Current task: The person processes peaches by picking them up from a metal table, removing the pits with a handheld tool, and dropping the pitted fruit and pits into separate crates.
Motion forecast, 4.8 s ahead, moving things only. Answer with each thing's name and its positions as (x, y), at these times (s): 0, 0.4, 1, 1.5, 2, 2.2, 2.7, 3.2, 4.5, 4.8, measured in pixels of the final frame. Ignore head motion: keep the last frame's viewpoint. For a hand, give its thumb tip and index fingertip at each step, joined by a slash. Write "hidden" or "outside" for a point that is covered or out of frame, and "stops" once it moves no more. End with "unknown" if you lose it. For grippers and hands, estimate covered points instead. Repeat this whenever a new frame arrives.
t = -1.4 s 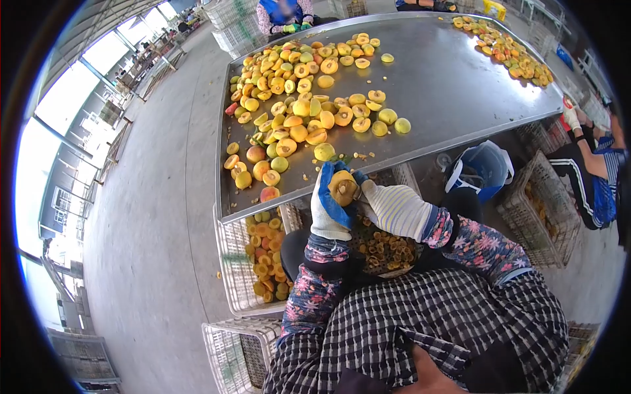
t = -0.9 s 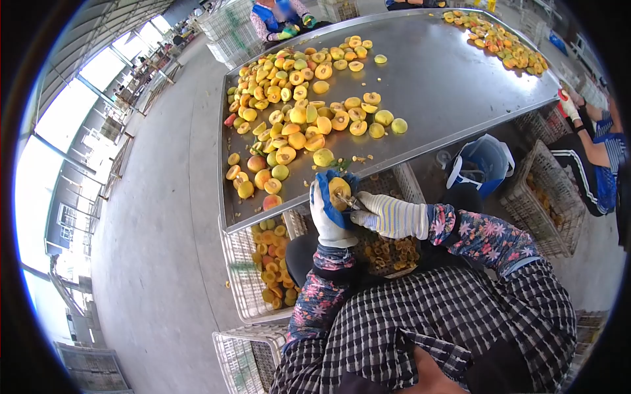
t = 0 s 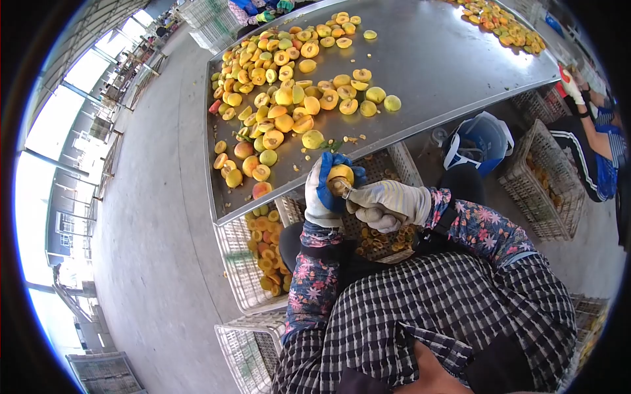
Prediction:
metal pitting tool: (344, 190) (377, 200) (382, 203) (375, 197) (335, 178) (339, 182) (349, 179) (349, 191) (410, 115) (401, 70)
orange-yellow peach half: (303, 124) (303, 124) (295, 111) (266, 129) (315, 175) (320, 177) (328, 172) (341, 178) hidden hidden
left hand: (322, 157)/(340, 160) (326, 180)/(326, 178) (307, 117)/(294, 113) (264, 124)/(267, 121) (277, 164)/(311, 150) (294, 162)/(318, 153) (319, 168)/(315, 149) (309, 154)/(343, 156) (245, 226)/(247, 226) (233, 161)/(231, 157)
right hand: (354, 193)/(357, 214) (385, 211)/(387, 223) (391, 212)/(381, 193) (385, 211)/(377, 191) (344, 191)/(344, 169) (349, 194)/(347, 174) (355, 197)/(351, 185) (354, 193)/(358, 210) (422, 129)/(420, 123) (400, 79)/(401, 81)

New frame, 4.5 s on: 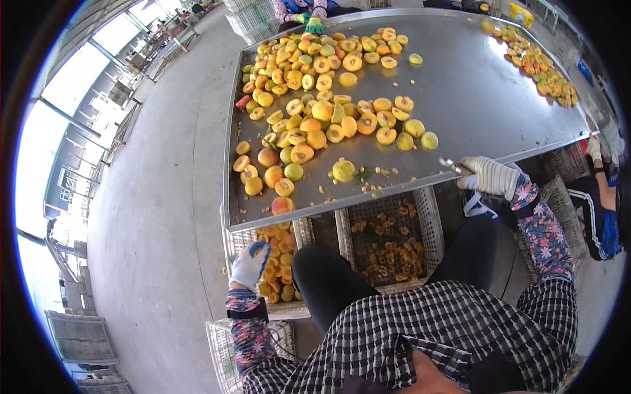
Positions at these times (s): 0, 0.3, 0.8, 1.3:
metal pitting tool: (452, 165) (446, 110) (395, 93) (362, 86)
bunch of peach halves: (330, 123) (330, 123) (333, 121) (312, 156)
left hand: (263, 241)/(263, 240) (259, 171)/(257, 165) (332, 107)/(325, 103) (245, 136)/(239, 138)
right hand: (460, 183)/(458, 174) (444, 120)/(444, 121) (393, 102)/(394, 100) (362, 96)/(362, 92)

